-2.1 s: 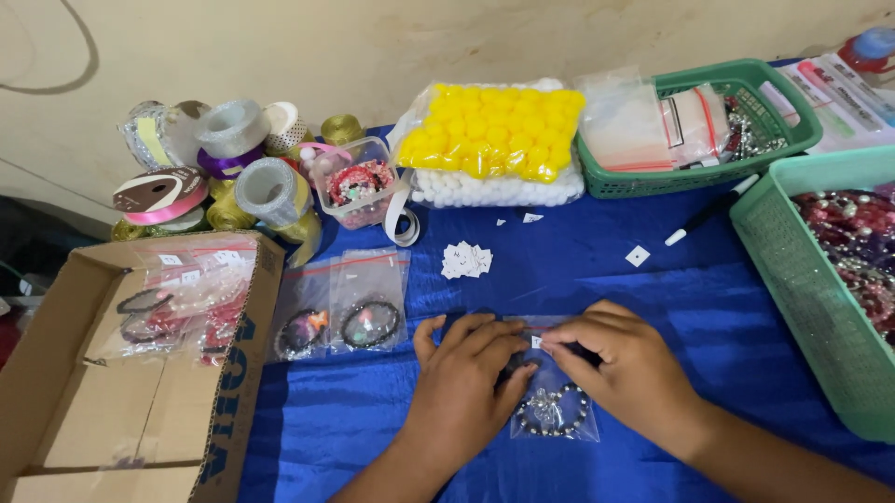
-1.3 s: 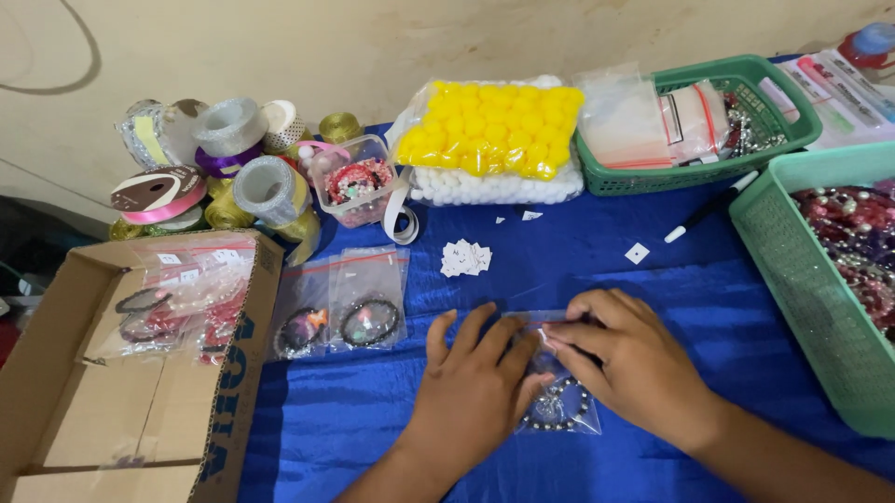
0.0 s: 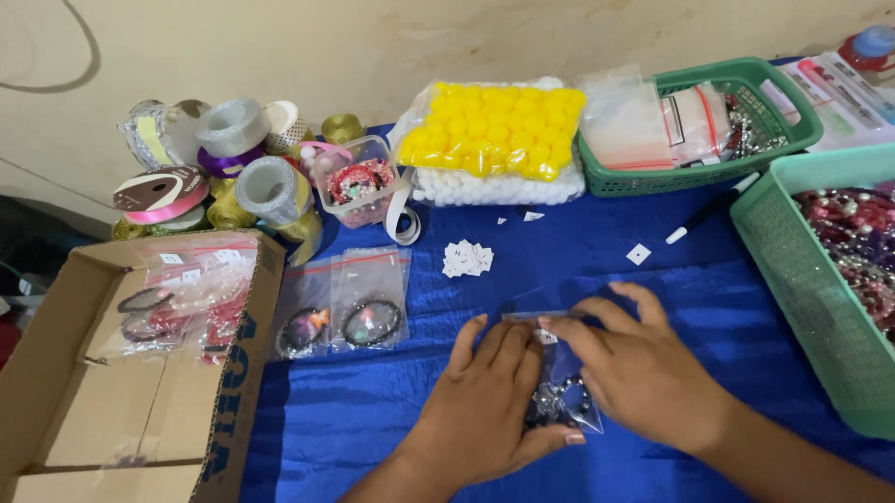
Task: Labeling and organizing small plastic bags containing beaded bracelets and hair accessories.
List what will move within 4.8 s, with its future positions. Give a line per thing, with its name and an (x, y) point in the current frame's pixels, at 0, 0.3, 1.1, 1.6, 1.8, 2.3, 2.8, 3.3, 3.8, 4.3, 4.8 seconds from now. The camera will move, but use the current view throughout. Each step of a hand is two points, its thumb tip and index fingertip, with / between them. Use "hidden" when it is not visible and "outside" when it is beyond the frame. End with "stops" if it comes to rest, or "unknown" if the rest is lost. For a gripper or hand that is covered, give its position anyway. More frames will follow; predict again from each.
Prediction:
zip bag with black and silver beaded bracelet: (558, 374) (556, 373) (556, 380) (554, 350) (506, 333) (152, 306) (158, 276) (149, 288) (139, 300) stops
zip bag with thin black beaded bracelet: (372, 300) (372, 300) (372, 300) (372, 300) (372, 300) (372, 300) (372, 300) (368, 293) (404, 310) (493, 377) (502, 387)
small white paper label: (545, 335) (546, 335) (551, 342) (572, 312) (523, 297) hidden hidden hidden hidden hidden hidden
left hand: (579, 438)/(532, 334) (563, 417)/(534, 342) (525, 372)/(494, 346) (516, 354)/(517, 349) (459, 346)/(456, 332) (142, 298)/(140, 281) (160, 256)/(127, 252) (189, 230)/(172, 239) (381, 213)/(345, 225) (430, 258)/(434, 243) (439, 269)/(452, 246)
right hand: (588, 368)/(546, 320) (611, 352)/(577, 321) (570, 352)/(573, 324) (604, 309)/(609, 289) (571, 335)/(586, 270) (221, 295)/(217, 228) (207, 247)/(190, 220) (357, 353)/(355, 321) (421, 351)/(417, 338) (509, 351)/(507, 338) (486, 292)/(468, 266)

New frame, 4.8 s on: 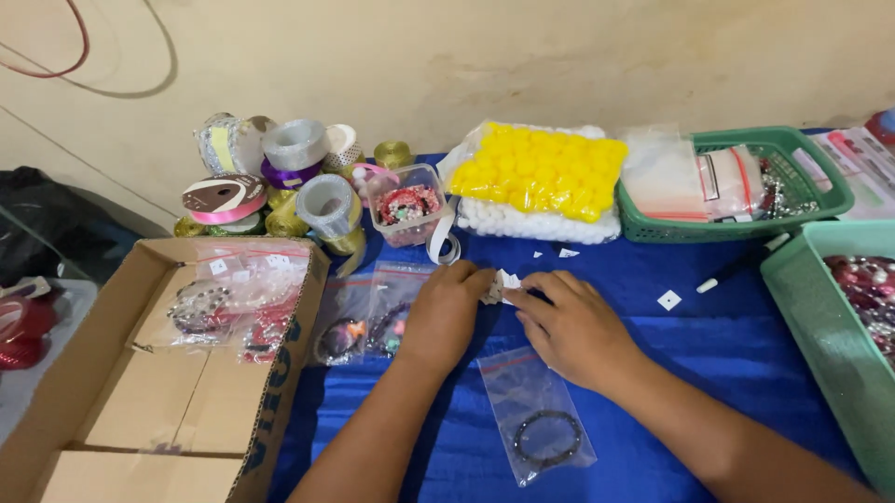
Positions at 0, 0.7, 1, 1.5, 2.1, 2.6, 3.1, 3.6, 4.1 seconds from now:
small white paper label: hidden hidden hidden (528, 324) (547, 359) (537, 362) (528, 373) (520, 378) (521, 371)
left hand: (477, 295)/(491, 274) (479, 285)/(482, 267) (497, 318)/(497, 305) (502, 348)/(506, 309) (519, 408)/(518, 380) (528, 426)/(515, 372) (516, 415)/(511, 376) (519, 417)/(508, 374) (512, 408)/(520, 376)
right hand: (523, 322)/(508, 295) (522, 326)/(509, 299) (541, 299)/(528, 287) (539, 327)/(519, 299) (558, 359)/(547, 354) (543, 363)/(531, 353) (538, 378)/(538, 364) (532, 382)/(530, 372) (534, 382)/(533, 361)

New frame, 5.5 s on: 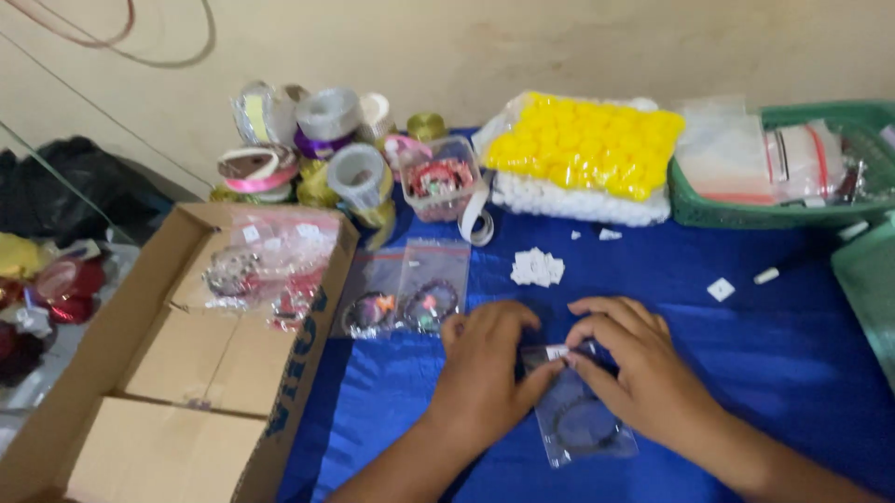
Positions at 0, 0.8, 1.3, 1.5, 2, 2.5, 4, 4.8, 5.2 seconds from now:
zip bag with thin black beaded bracelet: (578, 405) (582, 355) (560, 327) (546, 327) (287, 299) (265, 245) (270, 260) stops
zip bag with purple bracelet and green charm: (432, 286) (432, 286) (432, 286) (432, 286) (432, 286) (432, 286) (558, 366) stops
small white paper label: (557, 354) (586, 316) (569, 287) (556, 280) hidden hidden (278, 226) stops
left hand: (557, 377)/(541, 337) (562, 360)/(556, 351) (540, 329)/(536, 313) (516, 361)/(496, 298) (264, 301)/(245, 252) (276, 253)/(265, 225) (510, 270)/(511, 260) (522, 269)/(520, 258) (521, 271)/(519, 256)
right hand: (573, 360)/(573, 338) (599, 323)/(605, 286) (593, 353)/(622, 283) (599, 344)/(631, 269) (341, 282)/(352, 215) (301, 238)/(290, 193) (576, 320)/(568, 307) (538, 275)/(533, 255) (537, 274)/(537, 257)

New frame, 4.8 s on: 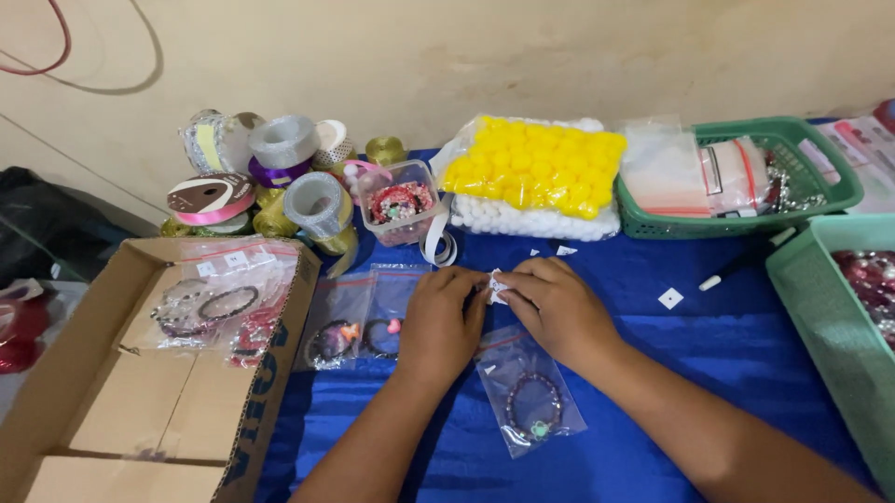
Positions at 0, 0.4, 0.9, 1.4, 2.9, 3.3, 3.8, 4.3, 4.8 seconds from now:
small white paper label: hidden (509, 286) (509, 287) (505, 293) (512, 344) (510, 359) (507, 356) stops
left hand: (487, 293)/(484, 282) (486, 294)/(483, 280) (485, 296)/(484, 276) (481, 296)/(484, 277) (510, 376)/(495, 351) (511, 379)/(492, 335) (513, 381)/(492, 333) (513, 381)/(501, 364) (501, 382)/(504, 368)
right hand: (503, 297)/(497, 278) (502, 296)/(501, 279) (502, 297)/(499, 274) (500, 301)/(496, 284) (521, 350)/(517, 335) (522, 364)/(517, 352) (517, 356)/(513, 346) (523, 343)/(514, 314) (539, 376)/(514, 349)

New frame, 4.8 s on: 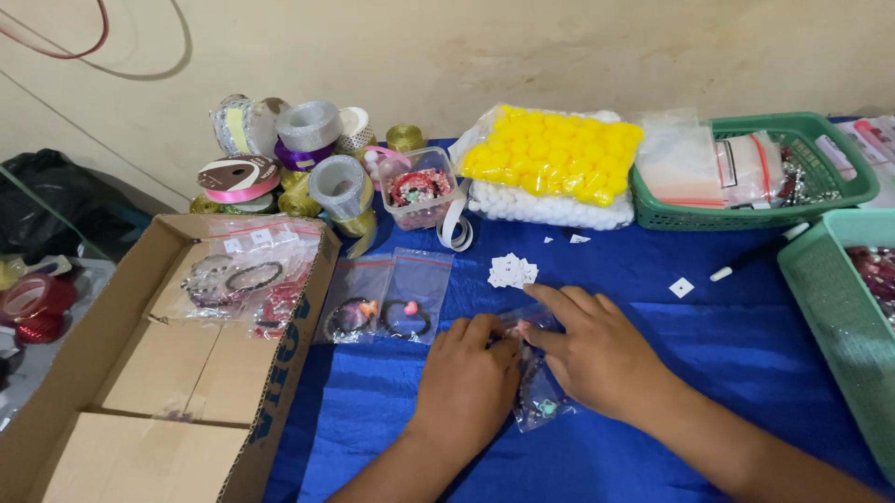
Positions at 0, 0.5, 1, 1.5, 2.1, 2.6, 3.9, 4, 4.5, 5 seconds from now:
zip bag with purple bracelet and green charm: (538, 372) (543, 371) (543, 372) (539, 377) (531, 337) (504, 288) (256, 261) (257, 260) (283, 264) (283, 264)
small white paper label: (520, 333) (519, 334) (518, 334) (520, 336) (532, 303) (511, 265) hidden hidden hidden hidden
left hand: (511, 362)/(514, 349) (506, 361)/(508, 352) (513, 358)/(508, 343) (526, 362)/(497, 295) (505, 332)/(502, 323) (487, 299)/(482, 284) (264, 254)/(249, 245) (254, 259)/(248, 238) (228, 243)/(200, 229) (295, 232)/(245, 195)
right hand: (548, 358)/(525, 332) (561, 345)/(527, 323) (558, 333)/(533, 310) (543, 336)/(544, 316) (565, 305)/(566, 273) (549, 312)/(556, 281) (274, 307)/(279, 266) (273, 308)/(277, 266) (323, 298)/(320, 251) (373, 340)/(366, 297)

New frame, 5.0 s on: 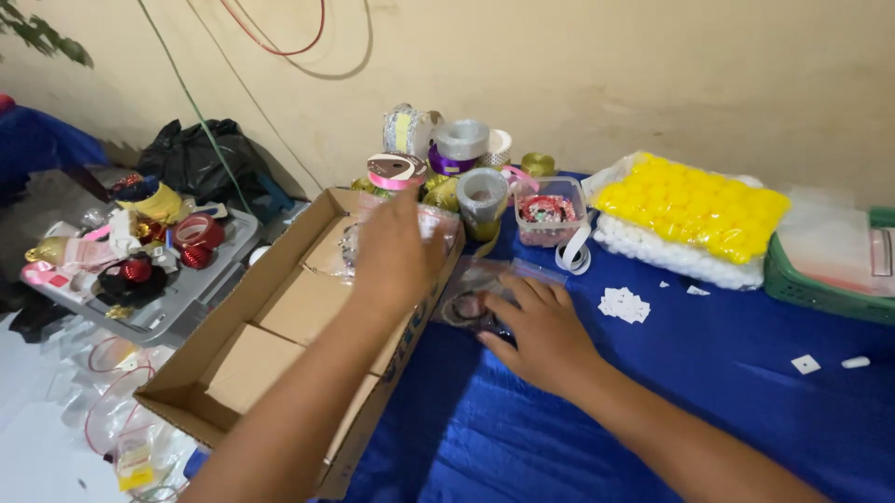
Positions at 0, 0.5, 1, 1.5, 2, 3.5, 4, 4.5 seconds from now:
zip bag with black bracelet and orange star: (475, 298) (545, 345) (629, 402) (633, 408) stops
left hand: (446, 227)/(413, 186) (569, 312)/(552, 267) (613, 305)/(611, 296) (613, 313)/(620, 302) (613, 315)/(617, 304) (618, 323)/(616, 306) stops
right hand: (485, 340)/(487, 300) (533, 366)/(526, 341) (655, 470)/(654, 424) (632, 319)/(628, 308) (630, 322)/(629, 310) (635, 323)/(630, 307) stops

